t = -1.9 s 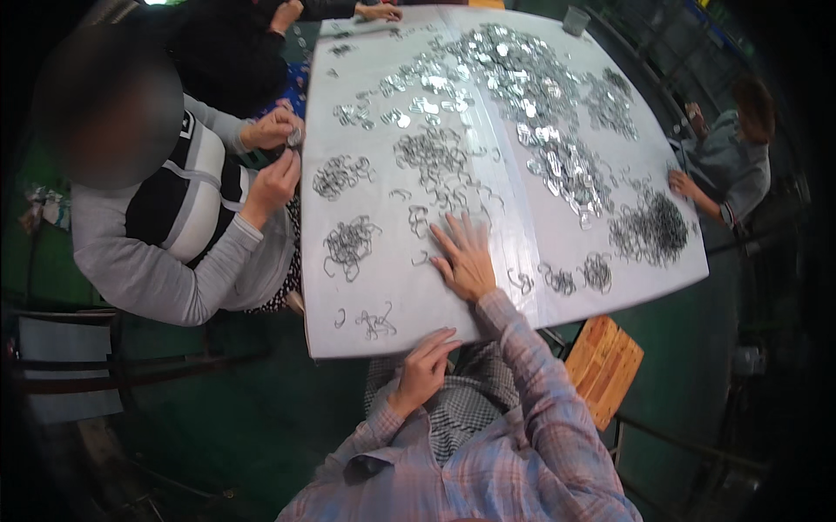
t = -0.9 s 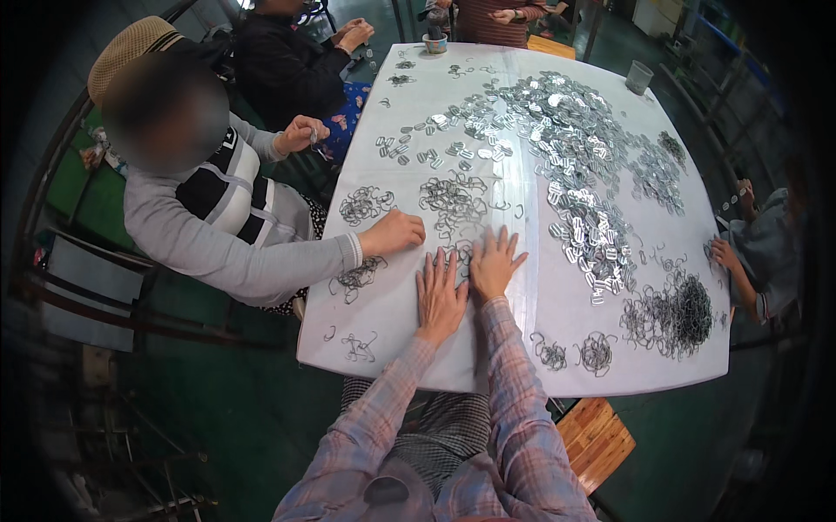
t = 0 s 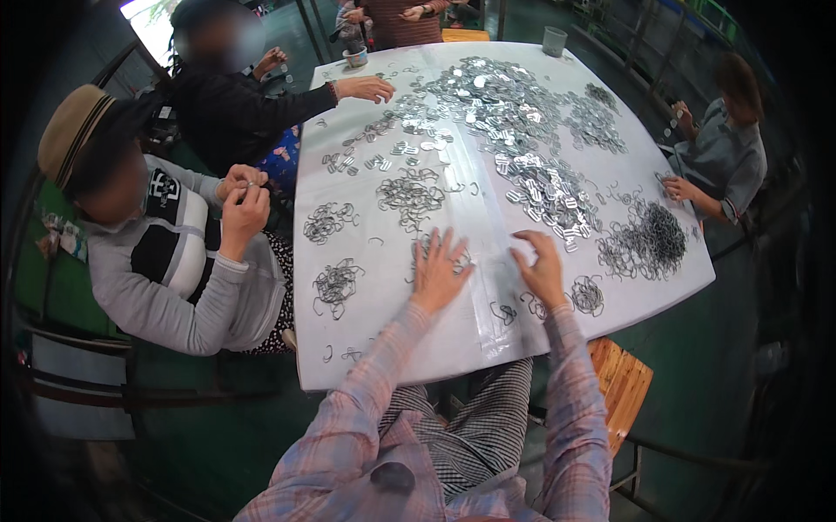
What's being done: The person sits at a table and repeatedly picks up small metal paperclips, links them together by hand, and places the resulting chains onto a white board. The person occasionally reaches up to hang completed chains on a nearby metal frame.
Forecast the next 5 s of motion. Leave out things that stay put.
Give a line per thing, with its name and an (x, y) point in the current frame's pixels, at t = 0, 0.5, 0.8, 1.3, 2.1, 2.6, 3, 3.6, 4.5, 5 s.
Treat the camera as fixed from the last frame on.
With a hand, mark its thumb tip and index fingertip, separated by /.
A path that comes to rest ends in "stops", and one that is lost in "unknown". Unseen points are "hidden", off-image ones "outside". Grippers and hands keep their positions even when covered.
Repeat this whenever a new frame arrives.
bunch of wire hooks: (441, 265) (429, 250) (429, 250) (429, 250) (429, 250) (424, 260) (427, 263) (427, 258) (419, 266) (424, 267)
heap of slotted metal plates: (549, 196) (549, 196) (550, 200) (540, 190) (528, 232) stops
left hand: (472, 268)/(464, 238) (500, 235)/(505, 216) (537, 214)/(515, 185) (528, 214)/(529, 195) (465, 337)/(451, 305) (473, 338)/(458, 309) (474, 338)/(462, 306) (473, 339)/(461, 306) (476, 342)/(461, 314) (481, 347)/(460, 311)
right hand: (513, 251)/(517, 237) (591, 248)/(595, 232) (572, 203)/(591, 190) (533, 212)/(543, 199) (473, 282)/(471, 268) (445, 288)/(442, 270) (446, 247)/(447, 244) (443, 236)/(442, 230) (415, 249)/(410, 245) (412, 255)/(410, 251)

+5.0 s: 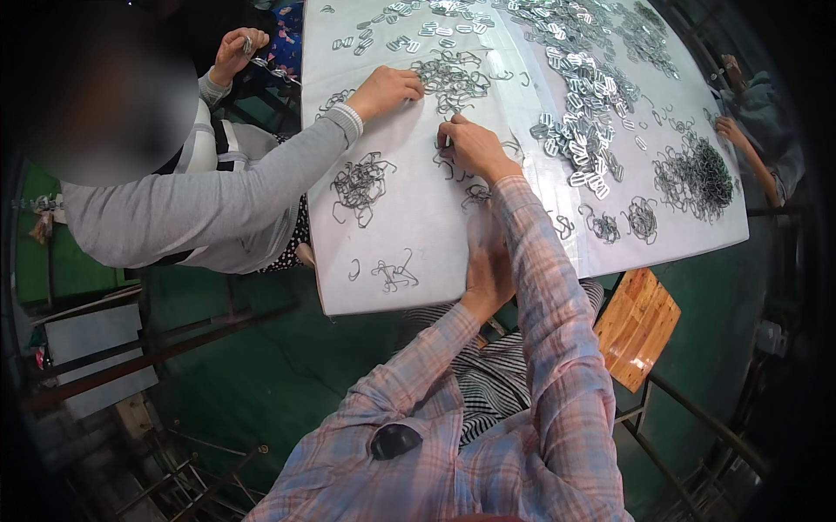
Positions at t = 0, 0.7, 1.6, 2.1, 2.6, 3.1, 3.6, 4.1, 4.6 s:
chain of metal plates and hooks: hidden hidden (559, 267) (550, 244) (576, 287) (567, 288) (512, 288) (472, 285) (507, 258)
left hand: (529, 260)/(507, 217) (515, 234)/(514, 201) (550, 271)/(554, 255) (536, 258)/(532, 227) (561, 217)/(565, 193) (560, 233)/(559, 222) (500, 292)/(504, 278) (462, 290)/(462, 278) (497, 264)/(495, 250)
right hand: (449, 149)/(447, 144) (560, 191)/(555, 188) (570, 291)/(572, 291) (557, 254)/(561, 253) (575, 292)/(581, 296) (566, 292)/(574, 293) (523, 286)/(529, 278) (503, 187)/(509, 188) (526, 188)/(525, 200)

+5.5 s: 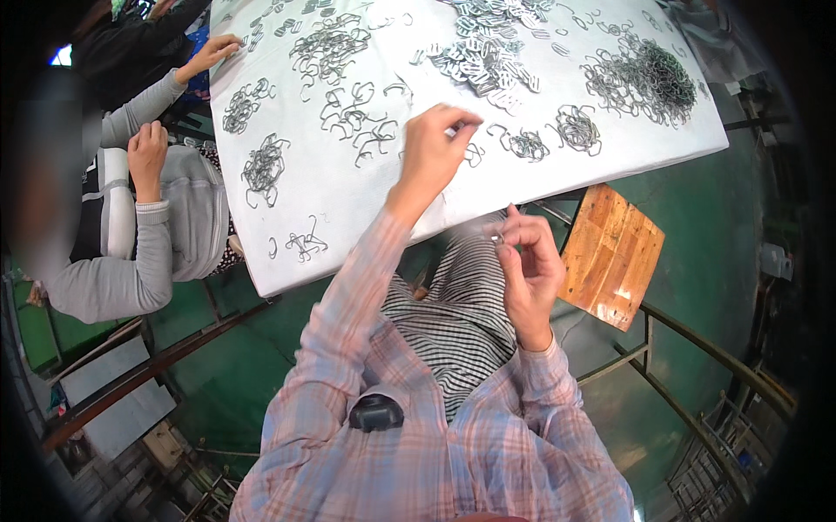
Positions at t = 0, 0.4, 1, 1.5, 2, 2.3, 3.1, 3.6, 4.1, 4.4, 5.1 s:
chain of metal plates and hooks: (496, 238) (498, 260) (444, 209) (403, 256) (418, 263) (435, 261) (470, 274) (463, 266) (435, 254) (420, 270) (413, 290)
left hand: (472, 128)/(477, 119) (507, 104)/(509, 100) (425, 197)/(423, 181) (387, 267)/(386, 252) (405, 275)/(407, 260) (425, 271)/(413, 249) (530, 117)/(523, 102) (509, 142)/(508, 130) (421, 257)/(423, 242) (403, 281)/(404, 265) (402, 298)/(404, 286)
right hand: (495, 244)/(501, 245) (497, 268)/(504, 266) (443, 218)/(451, 214) (436, 158)/(436, 153) (440, 197)/(437, 189) (449, 266)/(453, 261) (473, 282)/(477, 281) (468, 274)/(473, 272) (438, 265)/(444, 263) (442, 250)/(442, 244) (396, 130)/(404, 125)

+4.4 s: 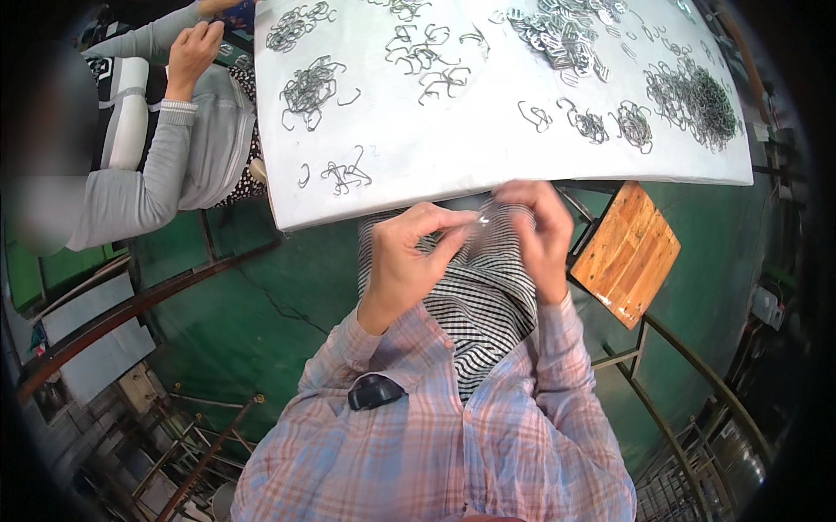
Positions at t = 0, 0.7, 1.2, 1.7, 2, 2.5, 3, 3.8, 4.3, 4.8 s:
chain of metal plates and hooks: (482, 222) (471, 242) (468, 242) (470, 223) (472, 223) (480, 221) (501, 218) (516, 226) (497, 214) (474, 236)
left hand: (461, 230)/(467, 213) (455, 249)/(462, 236) (452, 249)/(458, 236) (459, 233)/(458, 218) (457, 229)/(458, 213) (465, 232)/(473, 209) (496, 94)/(505, 83) (529, 123)/(526, 113) (487, 221)/(490, 195) (459, 237)/(467, 229)
right hand: (505, 206)/(507, 200) (462, 80)/(470, 77) (445, 106)/(454, 97) (489, 223)/(492, 221) (485, 236)/(491, 231) (488, 232)/(498, 229) (497, 244)/(507, 240) (516, 243)/(523, 238) (496, 226)/(504, 222) (455, 87)/(458, 83)

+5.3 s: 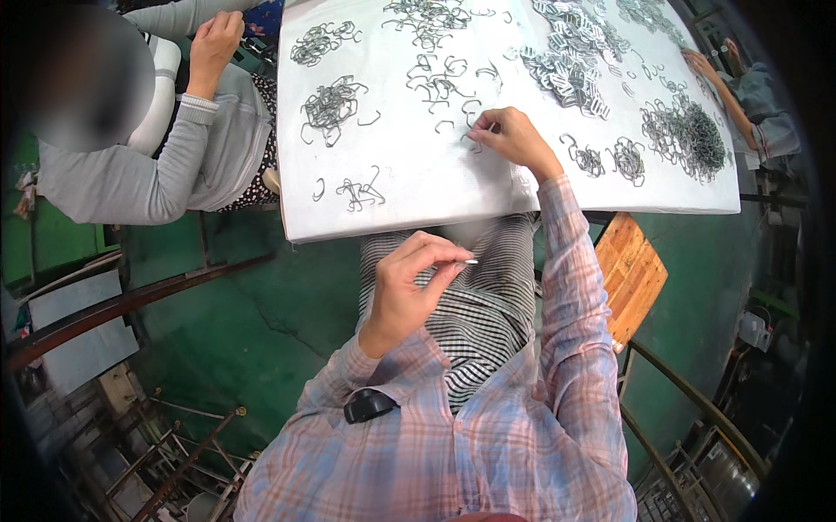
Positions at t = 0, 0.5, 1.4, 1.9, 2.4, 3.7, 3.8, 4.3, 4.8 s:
chain of metal plates and hooks: (470, 262) (467, 251) (481, 242) (506, 236) (528, 226) (481, 254) (477, 254) (459, 237) (472, 233)
left hand: (459, 267)/(465, 256) (453, 256)/(458, 245) (473, 251)/(477, 230) (492, 253)/(492, 220) (539, 85)/(533, 70) (466, 254)/(479, 245) (461, 253)/(475, 242) (448, 248)/(448, 220) (460, 243)/(452, 213)
right hand: (472, 134)/(476, 131) (473, 130)/(477, 123) (514, 200)/(512, 193) (513, 249)/(518, 246) (519, 255)/(526, 249) (487, 118)/(488, 114) (471, 99)/(474, 96) (490, 225)/(491, 225) (476, 251)/(491, 245)

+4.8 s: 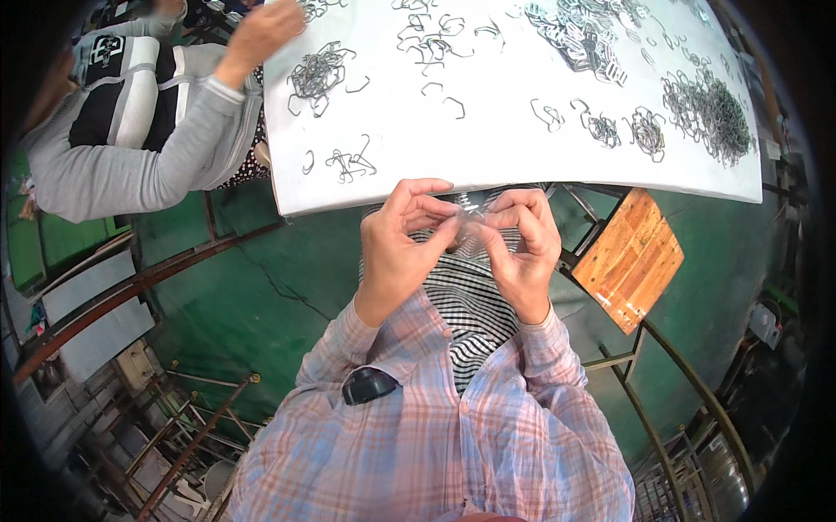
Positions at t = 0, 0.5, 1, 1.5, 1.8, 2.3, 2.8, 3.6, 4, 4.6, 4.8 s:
chain of metal plates and hooks: (466, 207) (485, 206) (497, 224) (500, 210) (488, 210) (483, 234) (488, 222) (488, 232) (497, 224) (488, 228) (483, 222)
left hand: (454, 219)/(444, 185) (461, 224)/(471, 196) (569, 44)/(573, 40) (488, 186)/(488, 173) (474, 215)/(475, 199) (466, 243)/(471, 228) (475, 237)/(468, 227) (559, 59)/(562, 51) (577, 54)/(573, 43) (555, 70)/(564, 59) (547, 72)/(548, 57)
right hand: (470, 228)/(486, 222) (474, 234)/(493, 235) (485, 237)/(504, 239) (501, 220)/(518, 223) (481, 225)/(495, 223) (463, 52)/(466, 50) (525, 193)/(522, 194) (486, 240)/(500, 238) (494, 235)/(505, 230) (487, 239)/(494, 235) (484, 236)/(491, 232)

